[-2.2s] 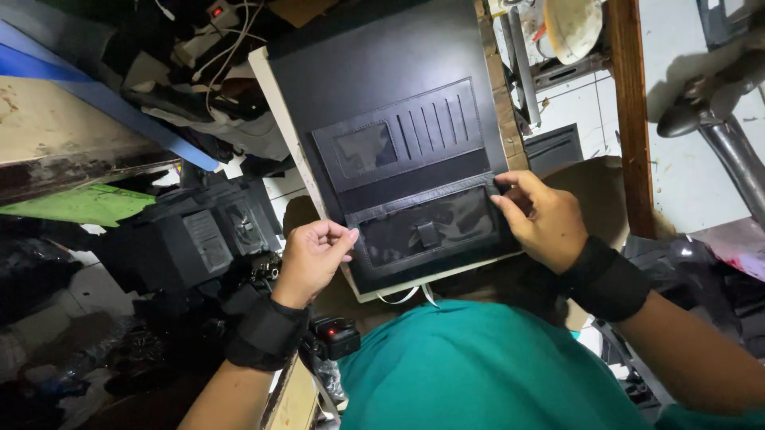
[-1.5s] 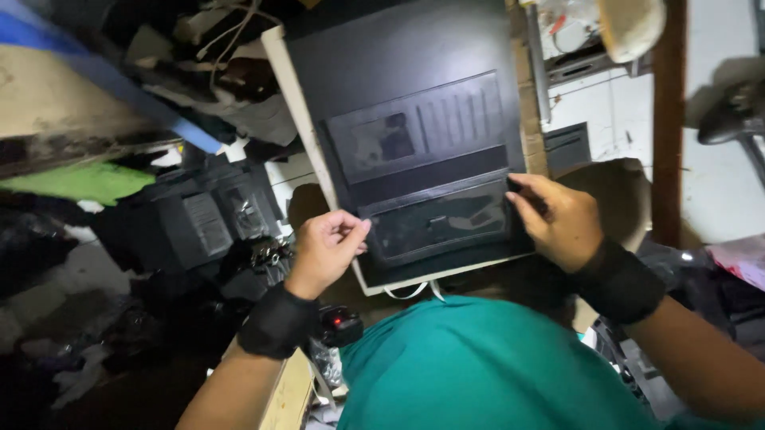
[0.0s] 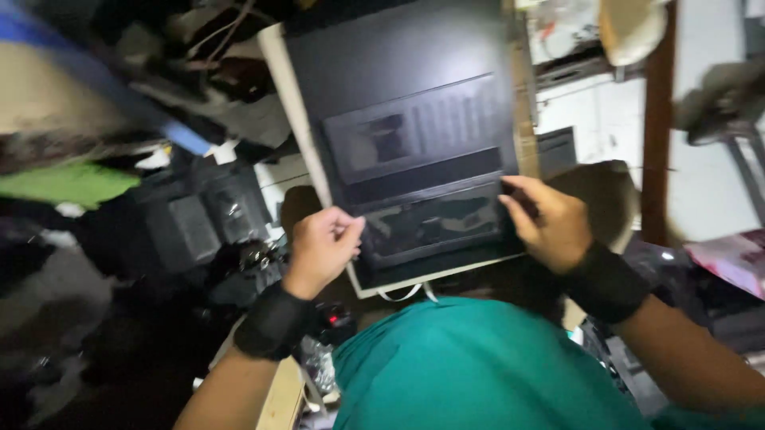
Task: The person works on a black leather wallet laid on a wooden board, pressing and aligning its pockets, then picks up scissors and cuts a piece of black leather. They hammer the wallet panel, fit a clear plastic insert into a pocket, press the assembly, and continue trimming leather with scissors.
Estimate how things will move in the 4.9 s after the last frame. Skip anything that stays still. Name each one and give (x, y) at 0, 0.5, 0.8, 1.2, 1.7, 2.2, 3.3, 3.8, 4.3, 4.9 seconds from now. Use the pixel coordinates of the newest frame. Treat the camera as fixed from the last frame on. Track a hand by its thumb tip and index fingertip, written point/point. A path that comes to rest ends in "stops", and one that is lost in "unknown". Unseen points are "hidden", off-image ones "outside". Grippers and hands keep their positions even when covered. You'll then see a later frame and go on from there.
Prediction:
clear plastic window pocket: (432, 225) (436, 223) (436, 223) (434, 225) (436, 224) (435, 226) (433, 211) (386, 223) stops
left hand: (362, 223)/(358, 226) (365, 222)/(362, 229) (366, 222)/(363, 230) (365, 224)/(363, 230) (365, 221)/(357, 237) (364, 222)/(352, 241) (382, 247)/(363, 201) (401, 254)/(419, 237) (401, 261)/(427, 242) (436, 232)/(458, 217)
right hand: (505, 196)/(502, 181) (509, 201)/(502, 185) (508, 200)/(501, 184) (508, 202)/(500, 186) (513, 196)/(506, 176) (513, 196)/(504, 177) (496, 209)/(501, 173) (469, 248)/(452, 234) (488, 255)/(471, 232) (514, 238)/(499, 213)

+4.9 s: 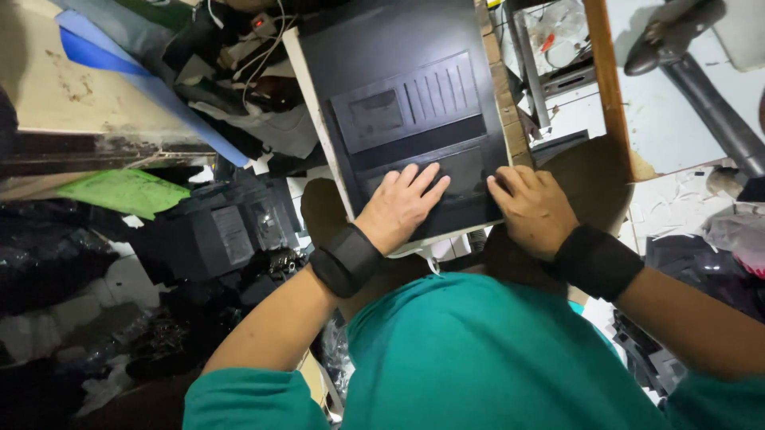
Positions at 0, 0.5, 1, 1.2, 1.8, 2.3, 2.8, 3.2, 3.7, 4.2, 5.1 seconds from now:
metal hammer with black handle: (696, 90) (696, 90) (697, 81) (645, 129) (519, 159) (527, 184) (516, 204) (480, 210) (459, 210) (424, 218) (372, 168)
left hand: (428, 197)/(447, 181) (452, 200)/(473, 165) (456, 181)/(478, 156) (457, 176)/(476, 153) (461, 180)/(476, 158) (456, 194)/(474, 152) (422, 190)/(428, 166) (423, 200)/(421, 168) (379, 208)/(379, 178) (385, 209)/(372, 172) (377, 229)/(374, 200)
right hand: (504, 202)/(488, 179) (511, 185)/(498, 163) (687, 109)/(713, 79) (641, 152)/(651, 131) (533, 181)/(524, 148) (546, 200)/(527, 173) (538, 215)/(512, 189) (506, 223)/(475, 199) (481, 220)/(453, 201) (445, 226)/(419, 208) (393, 181)/(373, 157)

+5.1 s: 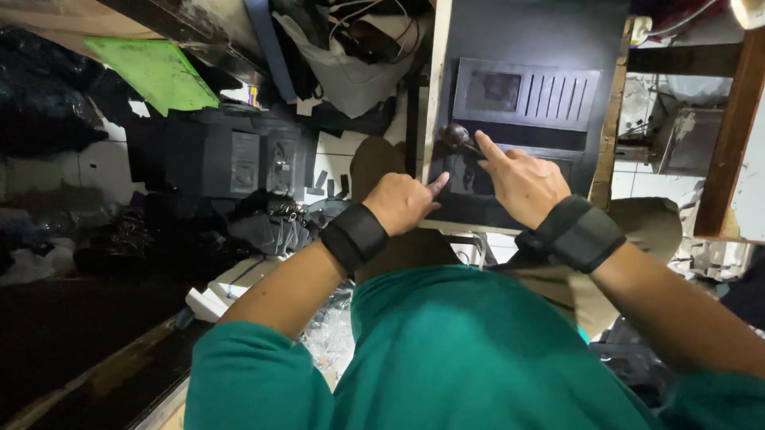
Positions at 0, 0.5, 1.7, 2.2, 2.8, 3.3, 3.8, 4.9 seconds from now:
black leather wallet panel with card slots: (526, 102) (526, 102) (526, 102) (526, 102) (526, 102) (526, 102) (516, 99) (509, 85)
clear plastic window pocket: (476, 177) (476, 177) (476, 177) (476, 177) (476, 177) (476, 177) (496, 168) (497, 153)
metal hammer with black handle: (473, 148) (471, 178) (625, 173) (753, 175) outside outside outside outside
left hand: (435, 208)/(445, 180) (416, 183)/(416, 177) (426, 188)/(423, 187) (430, 178)/(425, 176) (380, 192)/(380, 186) (410, 196)/(389, 198) (458, 213)/(458, 199) (495, 190)/(502, 174)
right hand: (486, 170)/(478, 138) (485, 195)/(473, 165) (634, 205)/(640, 167) outside unknown

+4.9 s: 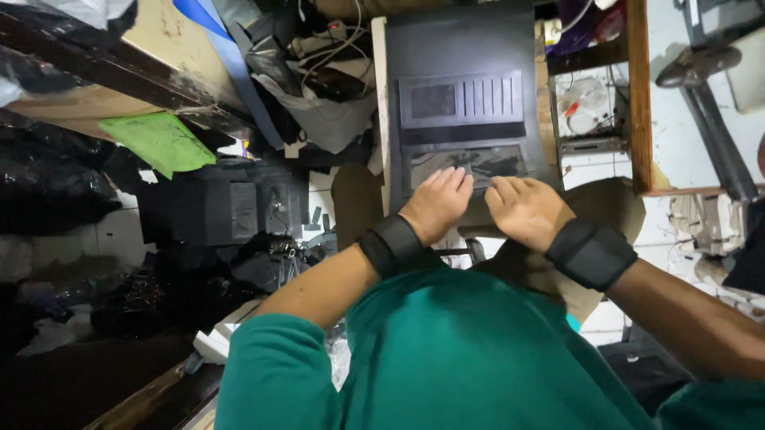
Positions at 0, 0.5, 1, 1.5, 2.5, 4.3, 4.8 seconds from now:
black leather wallet panel with card slots: (461, 102) (416, 90) (192, 221) (145, 238) hidden hidden hidden
black leather wallet panel with wide dark pocket: hidden hidden hidden hidden hidden (727, 311) (749, 316)
left hand: (467, 193)/(470, 177) (336, 192)/(356, 179) (81, 253)/(66, 265) (44, 272)/(52, 272) (426, 168)/(429, 152) unknown

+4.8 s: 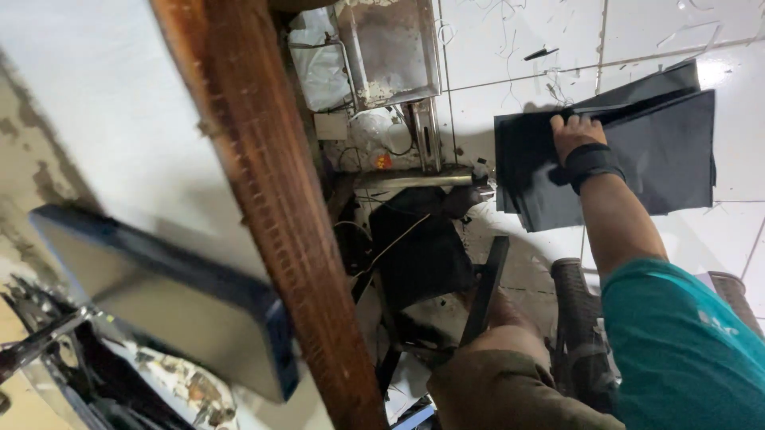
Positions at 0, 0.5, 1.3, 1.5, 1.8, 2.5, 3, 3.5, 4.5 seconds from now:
black leather wallet panel with wide dark pocket: (646, 155) (661, 188) hidden hidden outside outside outside outside outside
right hand: (563, 131)/(563, 127) (581, 192)/(563, 181) unknown

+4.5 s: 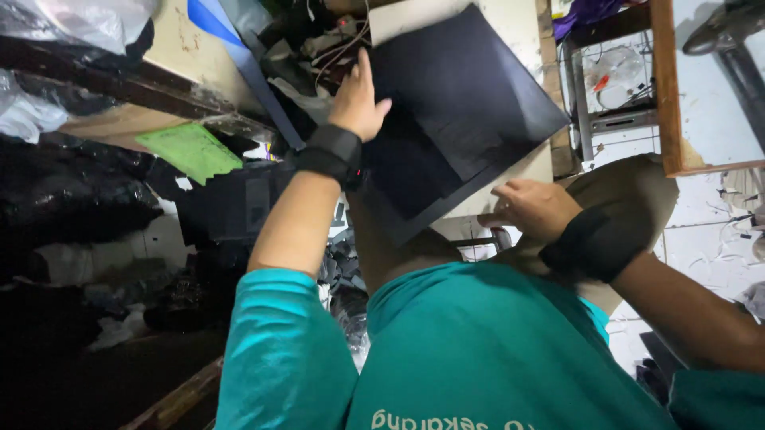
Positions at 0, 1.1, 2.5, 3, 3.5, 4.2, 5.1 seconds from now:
red-handled scissors: outside outside outside (734, 131) (637, 169) (501, 117) (552, 172)
left hand: (390, 100)/(362, 49) (408, 187)/(388, 217) (400, 153)/(379, 164) (416, 114)/(402, 115) (453, 86)/(440, 75) (447, 81)/(446, 87) (456, 185)/(455, 180)
right hand: (485, 223)/(505, 204) (549, 160)/(558, 144) outside unknown

